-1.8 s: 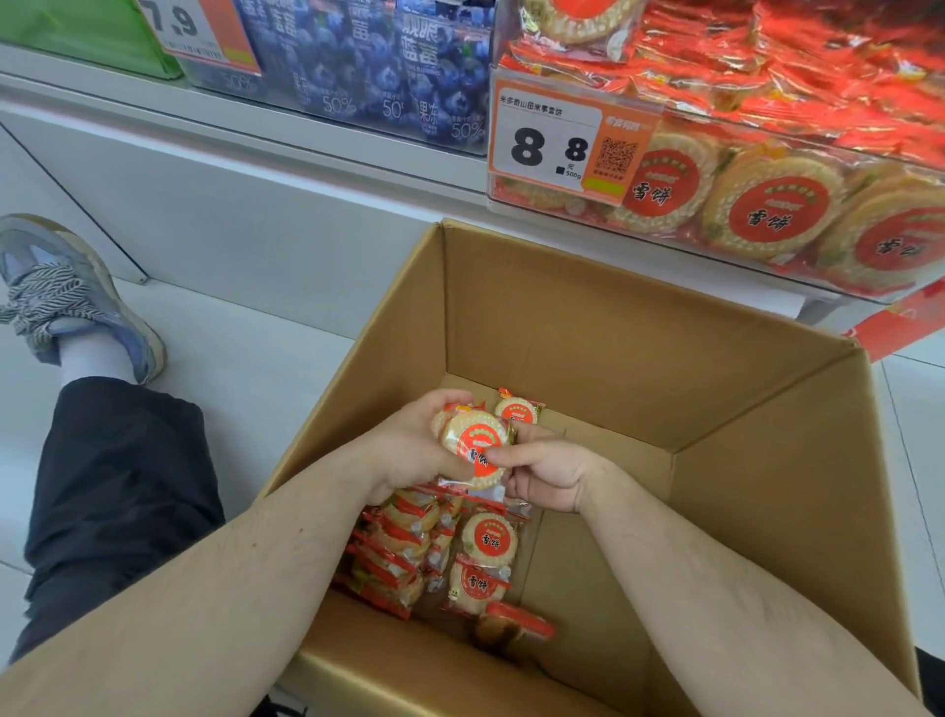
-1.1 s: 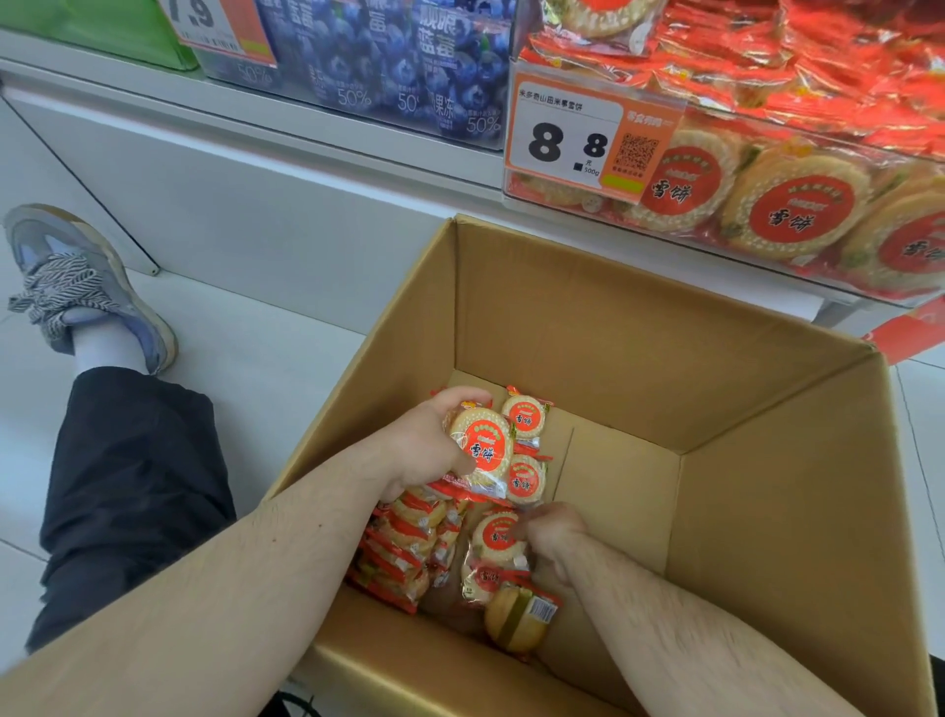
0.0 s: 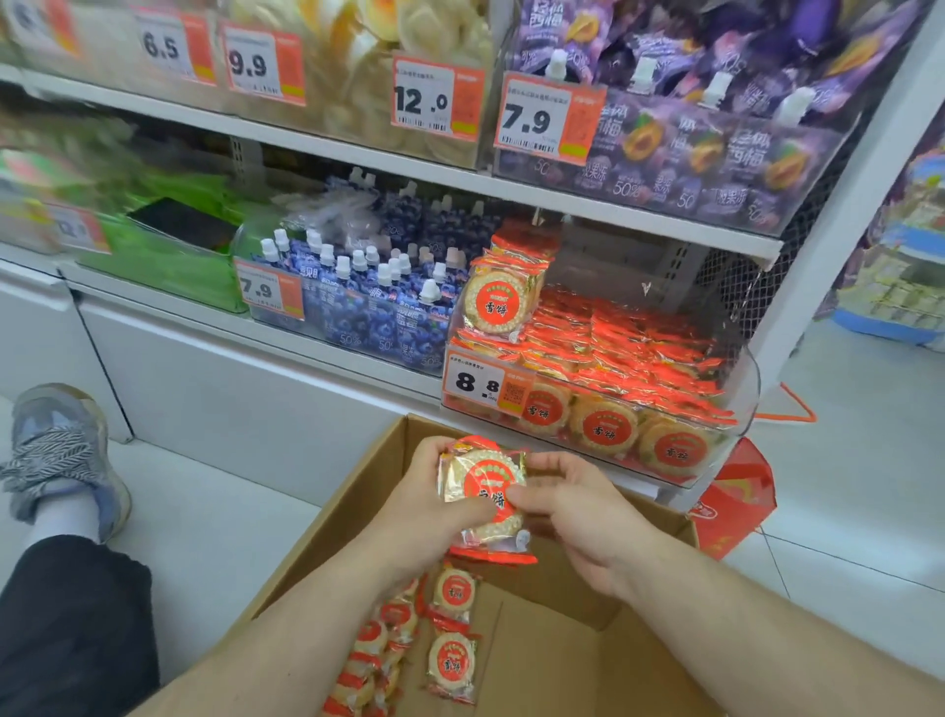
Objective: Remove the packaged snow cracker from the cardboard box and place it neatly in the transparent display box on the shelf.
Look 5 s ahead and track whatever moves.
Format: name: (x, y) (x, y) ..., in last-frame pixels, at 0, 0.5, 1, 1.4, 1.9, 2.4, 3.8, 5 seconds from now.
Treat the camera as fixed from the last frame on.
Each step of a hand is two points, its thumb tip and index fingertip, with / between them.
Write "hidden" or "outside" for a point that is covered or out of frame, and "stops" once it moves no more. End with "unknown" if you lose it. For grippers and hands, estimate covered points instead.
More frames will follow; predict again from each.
small stack of red snow cracker packets: (481, 495) (578, 371) (589, 267) (577, 269) stops
red snow cracker packet: hidden hidden hidden hidden hidden hidden (426, 576) (387, 562)
red snow cracker packet: outside outside outside outside outside outside outside (426, 671)
left hand: (502, 513)/(479, 451) (574, 369)/(544, 296) (491, 308)/(466, 233) (473, 306)/(469, 238) (483, 308)/(463, 246) (487, 419)/(509, 396) (428, 582)/(415, 564) (395, 551)/(390, 543)
right hand: (502, 493)/(514, 466) (578, 365)/(564, 357) (582, 257)/(603, 265) (573, 267)/(585, 279) (580, 283)/(596, 297) (520, 370)/(517, 371) (466, 609)/(454, 578) (428, 650)/(448, 640)

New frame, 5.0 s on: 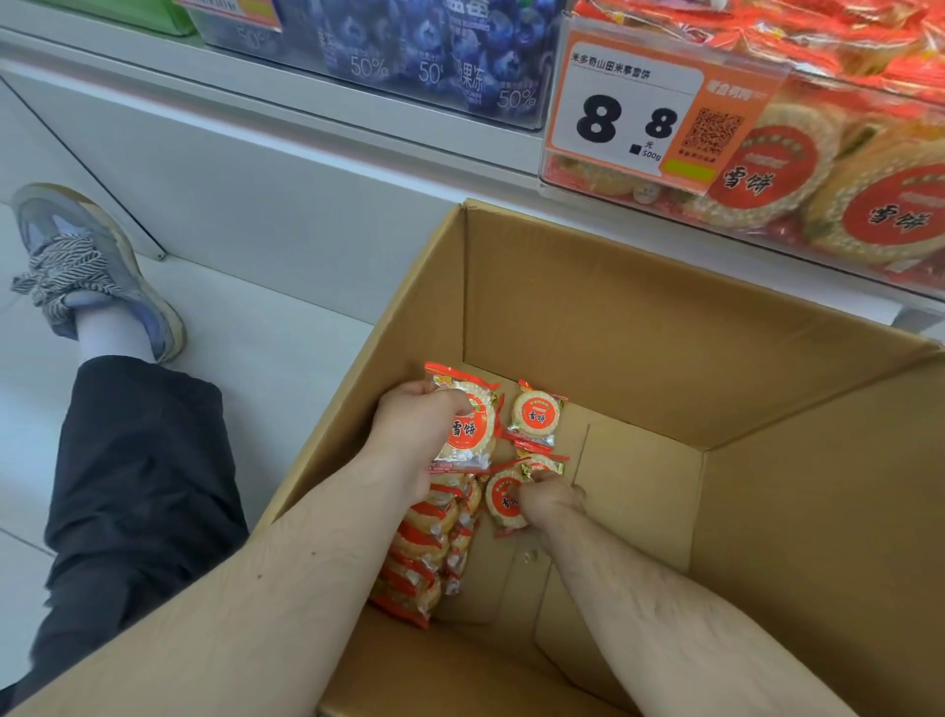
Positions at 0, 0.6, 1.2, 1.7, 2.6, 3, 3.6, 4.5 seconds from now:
red snow cracker packet: (464, 421) (464, 415) (582, 428) (607, 387) hidden hidden hidden hidden
red snow cracker packet: (511, 497) (589, 470) (725, 417) (738, 420) outside outside outside outside
left hand: (473, 404)/(465, 394) (470, 392)/(465, 381) (658, 402)/(634, 358) (834, 416)/(704, 343) outside outside outside (477, 379)/(486, 380)
right hand: (513, 483)/(534, 470) (584, 466)/(584, 458) (737, 372)/(668, 358) (725, 350)/(693, 317) outside outside outside (553, 434)/(556, 412)

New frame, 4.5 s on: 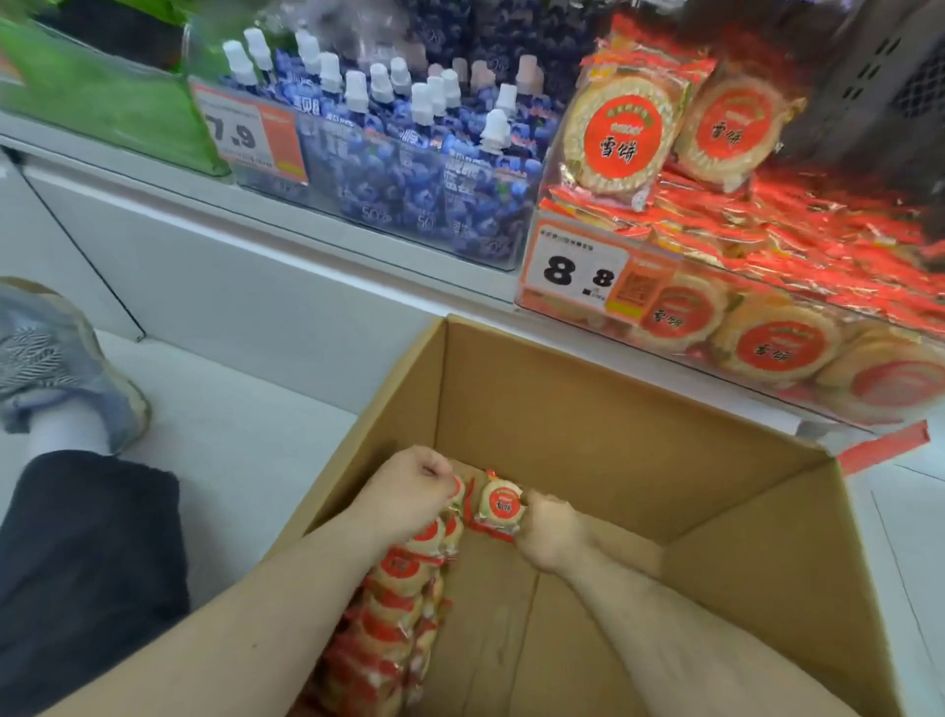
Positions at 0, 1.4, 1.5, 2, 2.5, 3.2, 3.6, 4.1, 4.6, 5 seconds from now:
red snow cracker packet: (501, 506) (421, 496) (424, 498) (469, 492) (517, 525) (540, 487) (541, 465) (592, 439) hidden hidden
small stack of red snow cracker packets: hidden (448, 520) (462, 536) (607, 487) (734, 475) (614, 488) (716, 428) (656, 451) (853, 133) (727, 136)
left hand: (453, 475)/(462, 476) (419, 498)/(407, 446) (423, 498)/(404, 434) (477, 476)/(497, 474) (526, 517)/(550, 508) (574, 439)/(594, 431) (491, 437)/(581, 448) (708, 525)/(621, 357) (714, 186)/(580, 106) (628, 167)/(506, 219)
right hand: (520, 527)/(523, 504) (424, 529)/(445, 531) (452, 546)/(460, 542) (603, 505)/(598, 488) (744, 457)/(665, 462) (636, 481)/(616, 465) (759, 413)/(680, 400) (687, 435)/(670, 383) (853, 135)/outside (740, 118)/(810, 52)

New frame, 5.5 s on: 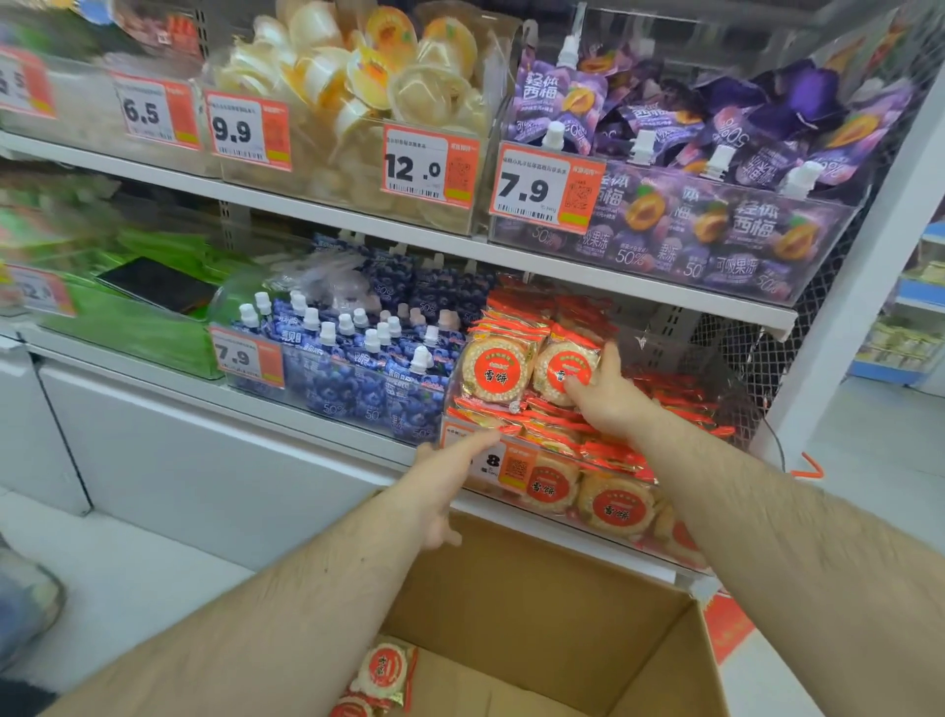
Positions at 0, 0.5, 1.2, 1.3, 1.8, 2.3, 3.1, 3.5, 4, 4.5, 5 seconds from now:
transparent display box of snow crackers: (598, 444) (598, 444) (598, 444) (598, 444) (598, 444) (598, 444) (598, 444) (598, 444) (598, 444) (611, 444) (607, 474)
small stack of red snow cracker packets: hidden outside (351, 716) (351, 716) (451, 636) (493, 613) (548, 522) (580, 373) (561, 384) (567, 402) (567, 402)
left hand: (507, 426)/(447, 435) (396, 573)/(393, 552) (380, 608)/(385, 614) (380, 614)/(387, 619) outside/(442, 660) (433, 699)/(431, 623) (533, 552)/(511, 497) (490, 489)/(476, 453) (507, 404)/(460, 437) (518, 412)/(484, 433) (502, 434)/(464, 453)
right hand: (568, 374)/(614, 337) (455, 559)/(450, 545) (339, 699)/(346, 707) (351, 699)/(349, 708) (456, 654)/(447, 640) (529, 638)/(511, 616) (550, 531)/(567, 454) (585, 370)/(605, 343) (567, 400)/(599, 337) (618, 473)/(619, 468) (612, 502)/(614, 502)

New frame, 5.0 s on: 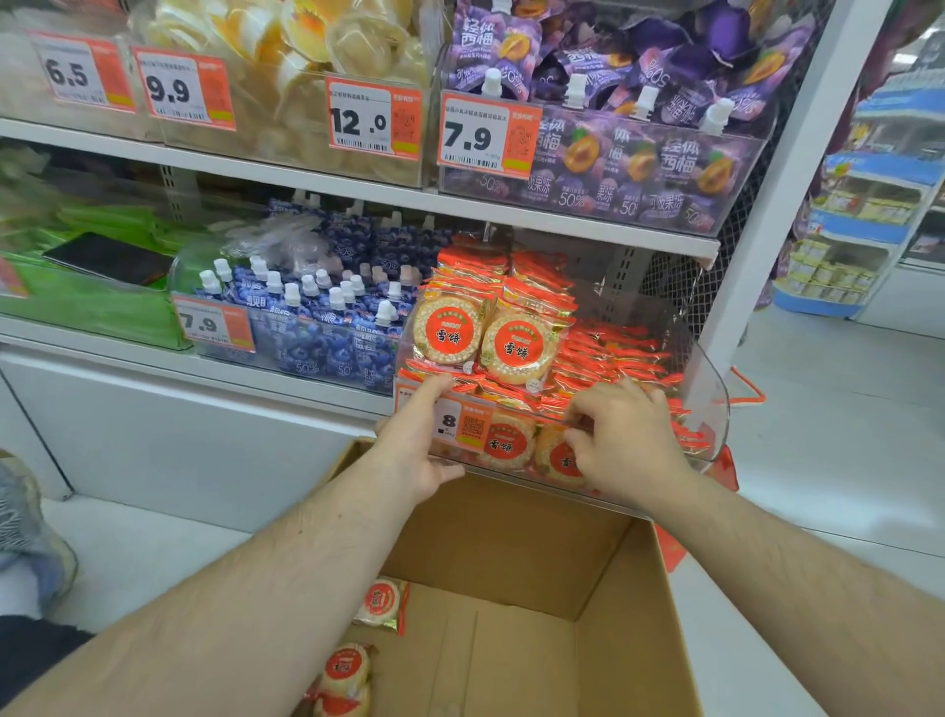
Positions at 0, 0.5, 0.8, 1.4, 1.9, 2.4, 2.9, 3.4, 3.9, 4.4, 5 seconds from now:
small stack of red snow cracker packets: hidden outside outside outside (411, 628) (448, 578) (413, 584) (450, 584) (556, 511) (492, 568) (512, 552)
left hand: (463, 369)/(433, 394) (397, 538)/(392, 536) (364, 586)/(362, 579) (371, 597)/(372, 588) (382, 575)/(351, 560) (432, 572)/(449, 553) (408, 565)/(422, 541) (440, 561)/(430, 525) (406, 602)/(430, 565) (436, 620)/(463, 583) (439, 489)/(498, 512)
right hand: (565, 420)/(566, 420) (469, 515)/(462, 514) (361, 692)/(365, 705) outside (406, 620)/(400, 622) (489, 499)/(464, 549) (517, 490)/(503, 478) (466, 549)/(445, 551) (579, 466)/(520, 453) (537, 497)/(483, 479) (501, 518)/(494, 482)

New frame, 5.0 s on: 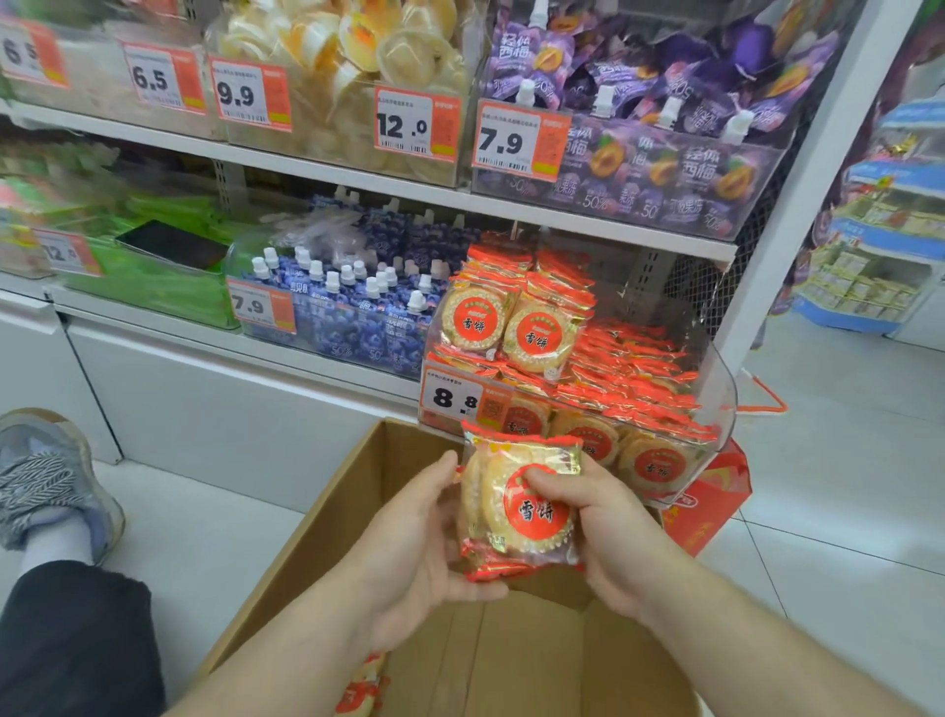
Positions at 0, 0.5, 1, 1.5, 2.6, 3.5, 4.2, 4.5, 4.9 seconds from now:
small stack of red snow cracker packets: (524, 503) (551, 451) (655, 316) (610, 291) (600, 298) stops
small stack of red snow cracker packets: (360, 625) (360, 625) (360, 625) (360, 625) (360, 625) (359, 642) (418, 596) (470, 542) (538, 442)
left hand: (461, 453)/(513, 477) (583, 439)/(548, 388) (608, 312)/(588, 271) (584, 315)/(556, 281) (519, 362)/(521, 354) (379, 516)/(389, 521) (392, 580)/(397, 561) (421, 629)/(438, 556) (441, 615)/(450, 557)
right hand: (515, 481)/(510, 453) (550, 432)/(562, 387) (642, 322)/(660, 307) (596, 295)/(627, 290) (570, 384)/(570, 382) (352, 610)/(368, 636) (419, 586)/(422, 582) (482, 519)/(474, 518) (562, 438)/(529, 423)

